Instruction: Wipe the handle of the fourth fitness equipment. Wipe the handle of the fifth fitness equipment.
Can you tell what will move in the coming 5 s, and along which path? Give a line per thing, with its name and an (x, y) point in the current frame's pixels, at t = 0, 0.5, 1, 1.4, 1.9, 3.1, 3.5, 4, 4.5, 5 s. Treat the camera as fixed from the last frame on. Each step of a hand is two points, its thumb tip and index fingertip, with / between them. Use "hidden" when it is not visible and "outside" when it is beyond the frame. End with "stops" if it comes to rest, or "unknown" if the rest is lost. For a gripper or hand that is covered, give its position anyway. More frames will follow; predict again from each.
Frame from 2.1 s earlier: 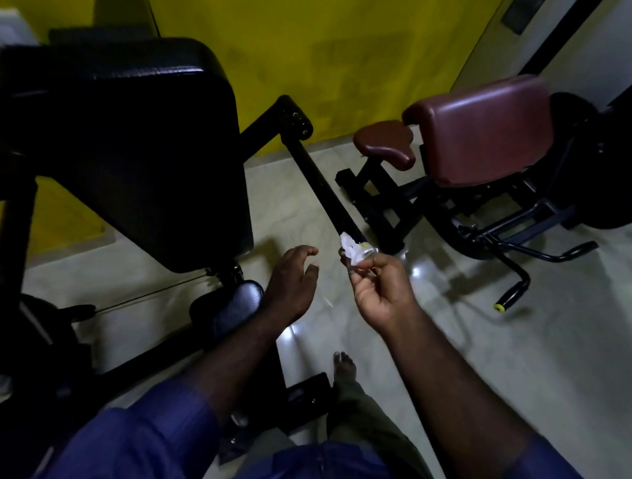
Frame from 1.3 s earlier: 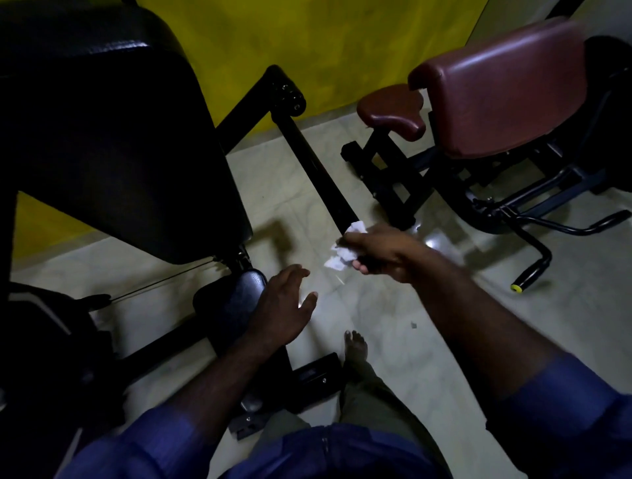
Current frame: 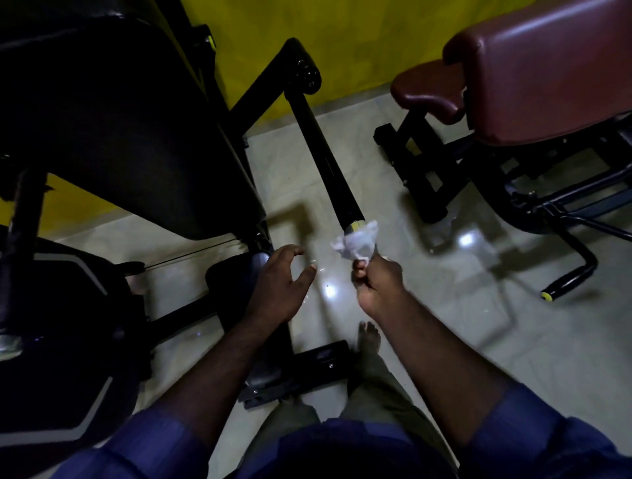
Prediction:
white cleaning tissue: (357, 241) (349, 248) (375, 216) (335, 172) (345, 202) (526, 262) outside outside outside (631, 225)
left hand: (311, 266)/(303, 252) (316, 260)/(312, 247) (324, 236)/(315, 229) (358, 234)/(340, 221) (356, 241)/(342, 235) (510, 263)/(496, 242) outside outside outside (574, 233)/(573, 228)
right hand: (364, 254)/(366, 252) (359, 247)/(343, 241) (382, 214)/(379, 197) (374, 187)/(331, 177) (368, 214)/(340, 211) (532, 272)/(554, 247) outside outside outside outside/(631, 222)

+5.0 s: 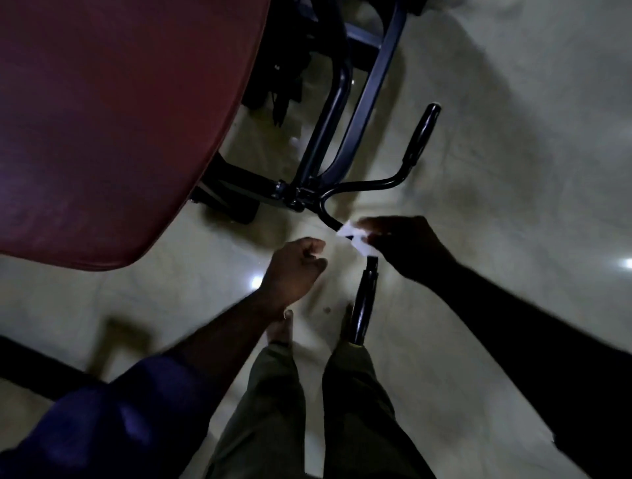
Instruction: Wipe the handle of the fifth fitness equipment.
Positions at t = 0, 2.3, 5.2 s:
white cleaning tissue: (357, 238) (366, 300) (367, 287)
left hand: (324, 261)/(323, 245) (375, 251)/(377, 242) (364, 255)/(369, 240)
right hand: (371, 234)/(357, 233) (353, 274)/(355, 300) (361, 305)/(375, 288)

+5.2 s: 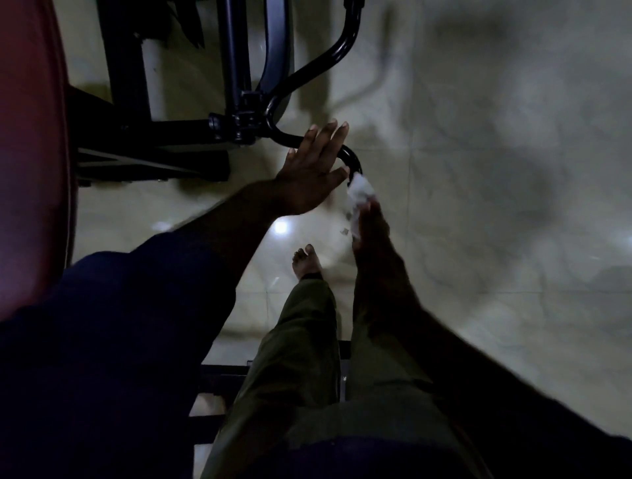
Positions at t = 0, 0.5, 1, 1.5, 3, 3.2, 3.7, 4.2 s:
white cleaning tissue: (359, 198) (364, 174) (348, 188) (359, 283) (293, 86) (253, 95) (310, 61) (346, 29)
left hand: (342, 162)/(344, 140) (336, 159)/(344, 128) (338, 160)/(347, 131) (336, 152)/(347, 128) (321, 123)/(277, 138) (321, 124)/(278, 131) (319, 122)/(273, 123) (320, 113)/(275, 109)
right hand: (359, 223)/(370, 195) (349, 185)/(368, 158) (333, 180)/(338, 201) (337, 262)/(350, 272) (332, 85)/(299, 66) (282, 89)/(286, 93) (331, 58)/(319, 47) outside/(345, 27)

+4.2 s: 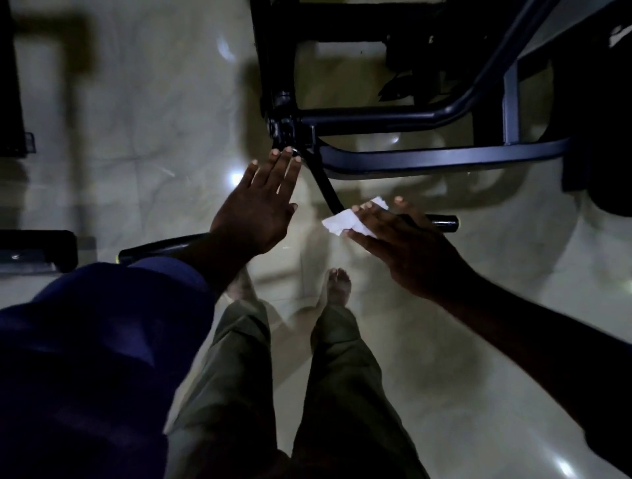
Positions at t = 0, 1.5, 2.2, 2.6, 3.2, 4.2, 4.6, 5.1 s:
white cleaning tissue: (354, 218) (371, 228) (432, 226) (435, 214) (442, 217) (394, 216) (398, 222) (454, 220)
left hand: (290, 201)/(289, 156) (344, 178)/(338, 158) (342, 175)/(340, 152) (340, 177)/(340, 154) (347, 174)/(339, 144) (344, 171)/(342, 149) (353, 171)/(342, 161) (430, 214)/(409, 205)
right hand: (390, 235)/(356, 218) (370, 226)/(388, 221) (438, 204)/(424, 208) (450, 208)/(437, 204) (420, 244)/(425, 213) (364, 235)/(375, 224) (409, 235)/(421, 217) (465, 240)/(458, 227)

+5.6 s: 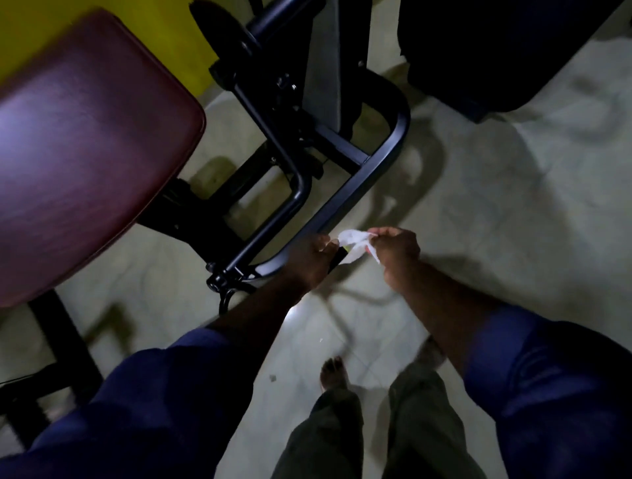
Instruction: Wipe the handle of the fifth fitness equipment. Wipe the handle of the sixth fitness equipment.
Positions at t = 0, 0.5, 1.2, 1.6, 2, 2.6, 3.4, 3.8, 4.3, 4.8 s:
white cleaning tissue: (358, 245) (461, 191) outside outside outside outside outside outside outside outside
left hand: (337, 242)/(333, 258) (454, 212)/(423, 177) outside outside outside outside outside outside outside outside
right hand: (366, 247)/(365, 239) (490, 182)/(491, 175) outside outside outside outside outside outside outside outside

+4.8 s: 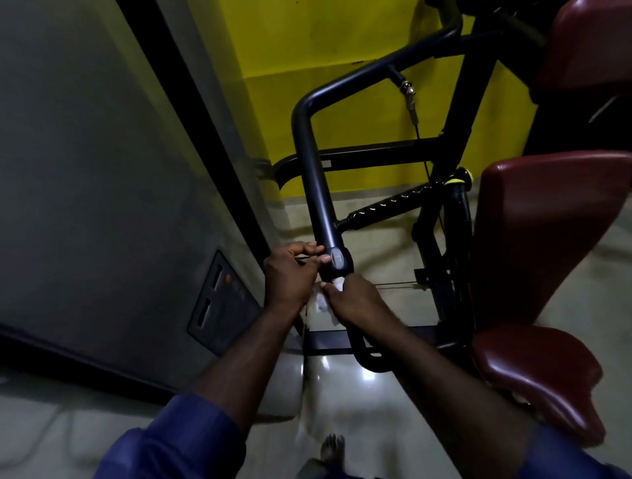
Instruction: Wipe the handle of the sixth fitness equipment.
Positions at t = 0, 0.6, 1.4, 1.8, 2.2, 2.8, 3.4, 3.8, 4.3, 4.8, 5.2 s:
white cleaning tissue: (331, 294) (378, 272) (455, 235) (451, 214) (446, 193) (443, 198) (467, 259) (460, 203) (465, 249) (471, 300) (472, 317)
left hand: (323, 261)/(318, 254) (391, 296)/(390, 286) (405, 308)/(398, 283) (410, 310)/(398, 286) (411, 310)/(397, 290) (408, 308)/(395, 290) stops
right hand: (323, 281)/(329, 301) (473, 352)/(449, 322) (456, 264)/(471, 218) (443, 208)/(462, 202) (425, 243)/(456, 193) (461, 152)/(434, 186) (434, 239)/(440, 273) (415, 198)/(450, 216) (426, 219)/(432, 233) (432, 266)/(466, 290) (434, 291)/(474, 310)

